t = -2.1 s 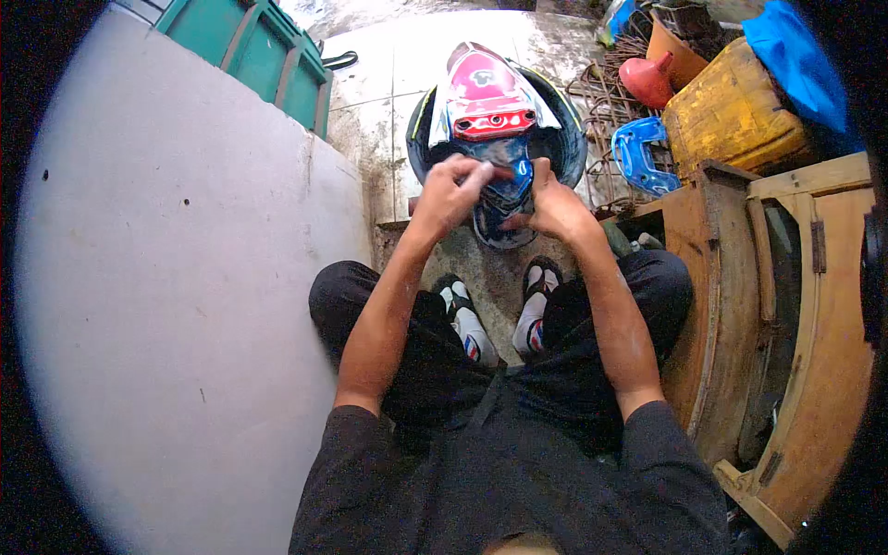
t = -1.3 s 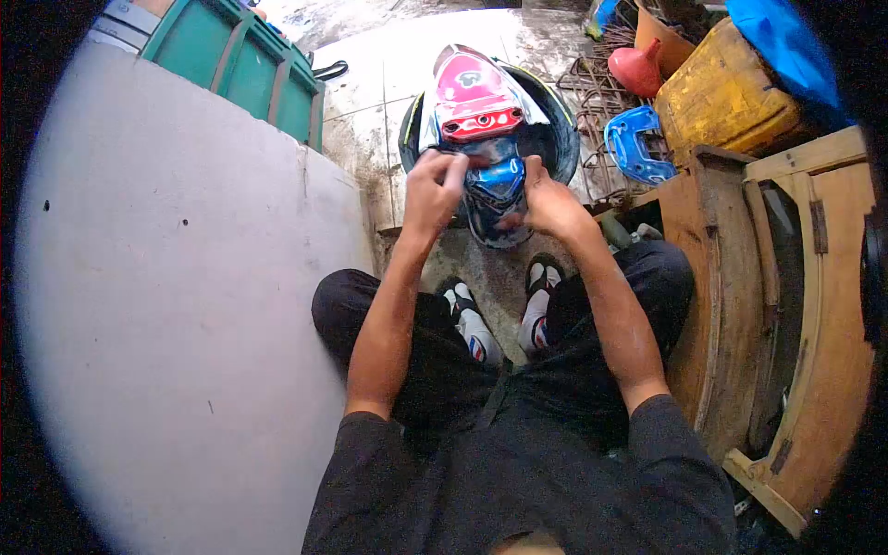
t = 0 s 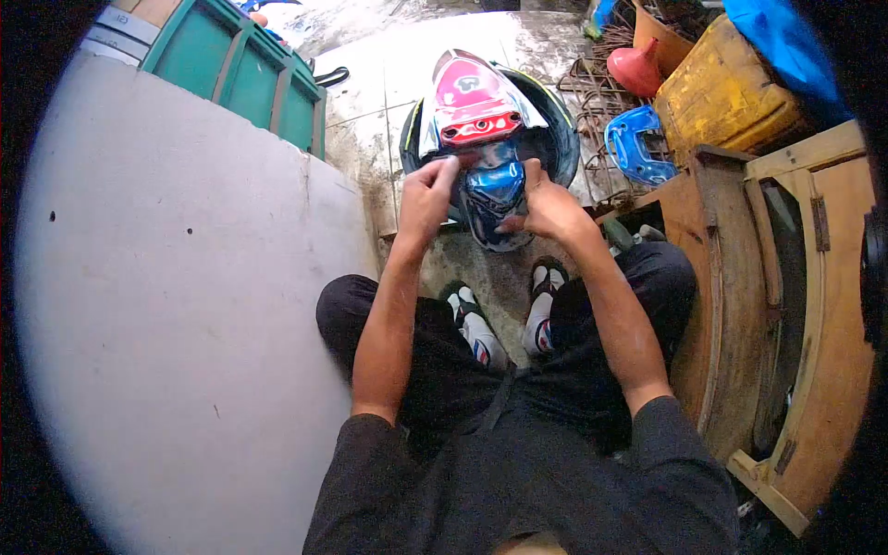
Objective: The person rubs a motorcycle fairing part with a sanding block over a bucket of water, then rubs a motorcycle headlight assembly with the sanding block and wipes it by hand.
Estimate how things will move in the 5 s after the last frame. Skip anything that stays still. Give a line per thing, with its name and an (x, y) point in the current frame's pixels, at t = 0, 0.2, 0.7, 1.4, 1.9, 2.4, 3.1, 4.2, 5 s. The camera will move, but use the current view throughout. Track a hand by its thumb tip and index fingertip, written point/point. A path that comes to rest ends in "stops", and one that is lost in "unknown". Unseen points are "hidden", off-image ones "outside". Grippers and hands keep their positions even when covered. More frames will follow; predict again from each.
reddish-brown sanding block: (465, 160) (468, 164) (471, 163) (486, 175) (491, 179) (470, 161) (470, 161) (485, 171) (467, 159)
left hand: (457, 160)/(466, 163) (470, 167)/(484, 170) (458, 162)/(476, 165) (462, 166)/(469, 170) (481, 176)/(483, 177) (463, 161)/(468, 165) (470, 170)/(479, 171) (470, 171)/(476, 174) (457, 161)/(461, 165)

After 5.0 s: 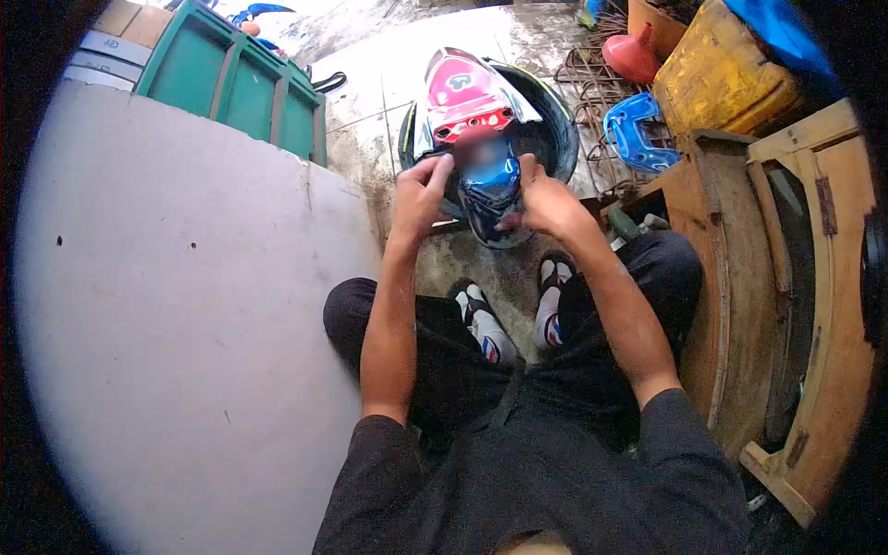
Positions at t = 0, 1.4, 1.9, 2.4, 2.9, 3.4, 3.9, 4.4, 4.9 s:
left hand: (450, 159)/(455, 163) (454, 189)/(456, 176) (451, 174)/(446, 167) (444, 179)/(436, 174) (436, 165)/(436, 184) (456, 157)/(461, 160) (464, 175)/(464, 164) (455, 174)/(456, 158) (457, 171)/(460, 162)
right hand: (505, 227)/(527, 166) (501, 228)/(529, 158) (504, 221)/(528, 161) (499, 222)/(524, 164) (495, 222)/(520, 158) (497, 223)/(520, 160) (502, 225)/(524, 164) (493, 223)/(498, 165) (491, 198)/(504, 186)

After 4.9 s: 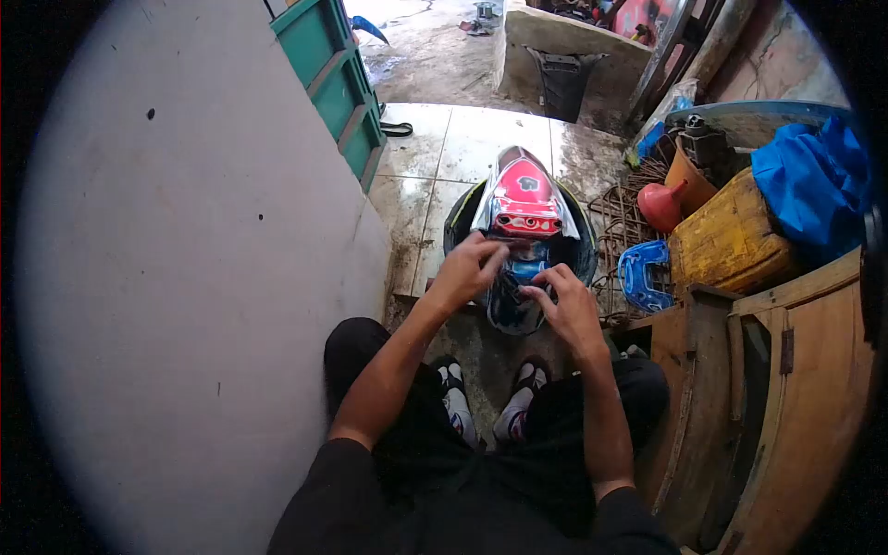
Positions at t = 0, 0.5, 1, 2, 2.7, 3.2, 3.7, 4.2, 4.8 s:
reddish-brown sanding block: (509, 246) (510, 247) (521, 259) (526, 271) (526, 266) (527, 266) (527, 274) (528, 273) (521, 248)
left hand: (506, 257)/(509, 251) (504, 249)/(503, 249) (511, 259)/(512, 258) (515, 273)/(515, 273) (515, 271)/(513, 274) (513, 262)/(513, 264) (517, 274)/(515, 277) (516, 272)/(513, 275) (517, 262)/(517, 262)

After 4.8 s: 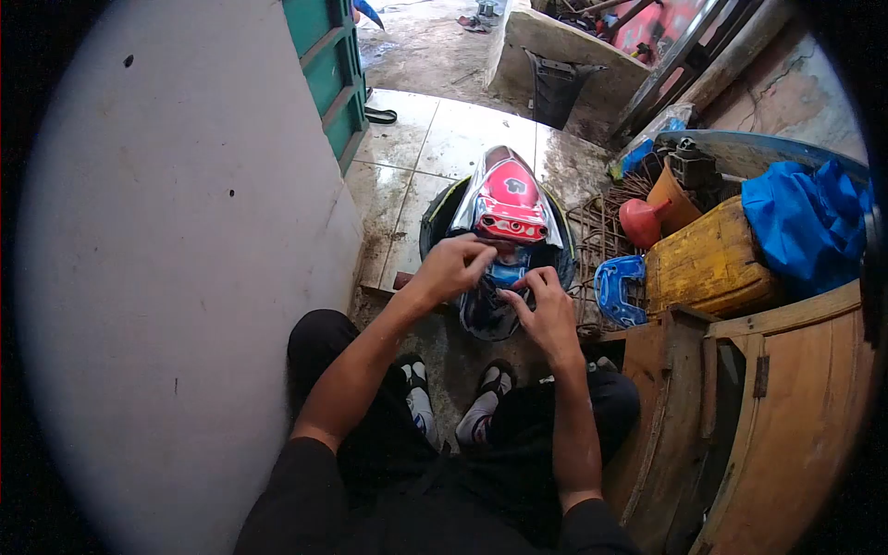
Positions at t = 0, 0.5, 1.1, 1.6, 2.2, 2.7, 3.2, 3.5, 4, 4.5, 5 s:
reddish-brown sanding block: (501, 248) (498, 246) (512, 273) (513, 273) (497, 247) (491, 250) (495, 254) (504, 276) (508, 271) stops
left hand: (497, 264)/(495, 263) (491, 248)/(486, 248) (503, 275)/(498, 280) (501, 267)/(498, 267) (488, 247)/(484, 246) (482, 248)/(477, 253) (488, 259)/(486, 265) (496, 269)/(491, 277) (498, 266)/(495, 270) (502, 268)/(495, 268) (504, 284)/(515, 275)
right hand: (504, 294)/(521, 288) (505, 295)/(521, 287) (506, 295)/(520, 287) (505, 296)/(535, 268) (503, 294)/(543, 260) (503, 293)/(537, 262) (503, 294)/(531, 269) (503, 296)/(530, 268) (504, 294)/(534, 263) (499, 292)/(526, 269) (498, 298)/(529, 271)

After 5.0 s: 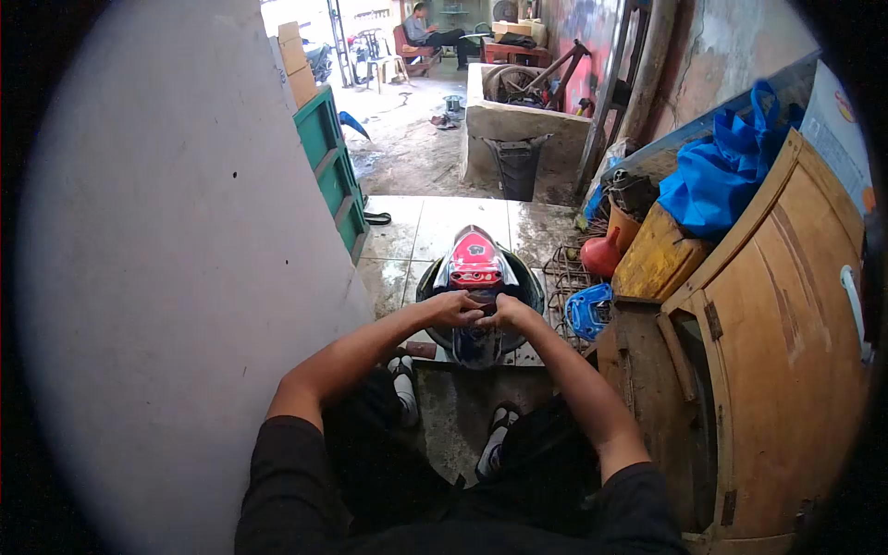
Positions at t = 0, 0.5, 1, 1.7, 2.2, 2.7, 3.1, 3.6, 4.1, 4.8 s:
left hand: (477, 319)/(486, 313) (472, 304)/(479, 294) (480, 300)/(488, 293) (466, 306)/(474, 307) (458, 302)/(460, 302) (464, 300)/(464, 297) (467, 301)/(470, 303) (468, 298)/(473, 301) (463, 306)/(464, 306) (459, 298)/(458, 294)

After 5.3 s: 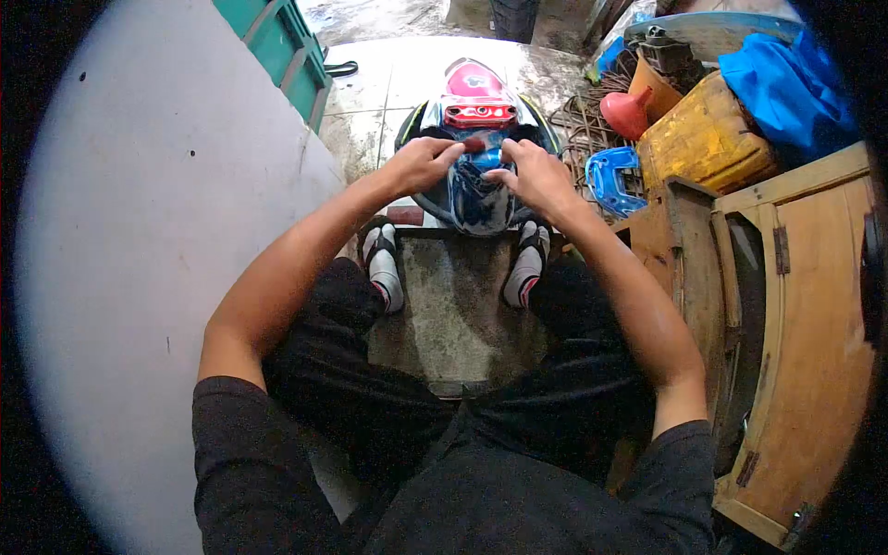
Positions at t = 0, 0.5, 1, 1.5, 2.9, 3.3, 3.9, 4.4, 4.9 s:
red, white and blue motorcycle fairing: (477, 136) (480, 139) (480, 135) (478, 136) (479, 135) (478, 134) (482, 133) (489, 125) (495, 114)
reddish-brown sanding block: (472, 144) (471, 147) (457, 176) (455, 179) (464, 199) (459, 193) (467, 191) (494, 204) (455, 191)
left hand: (465, 147)/(459, 149) (474, 164)/(474, 157) (469, 193)/(453, 166) (464, 189)/(452, 172) (482, 218)/(464, 189) (476, 210)/(458, 187) (472, 205)/(469, 182) (492, 215)/(495, 205) (443, 194)/(457, 195)
right hand: (488, 177)/(506, 158) (488, 175)/(499, 159) (488, 174)/(500, 164) (485, 176)/(497, 164) (488, 184)/(503, 163) (486, 184)/(502, 161) (466, 170)/(512, 142) (481, 159)/(529, 130) (495, 132)/(530, 109)

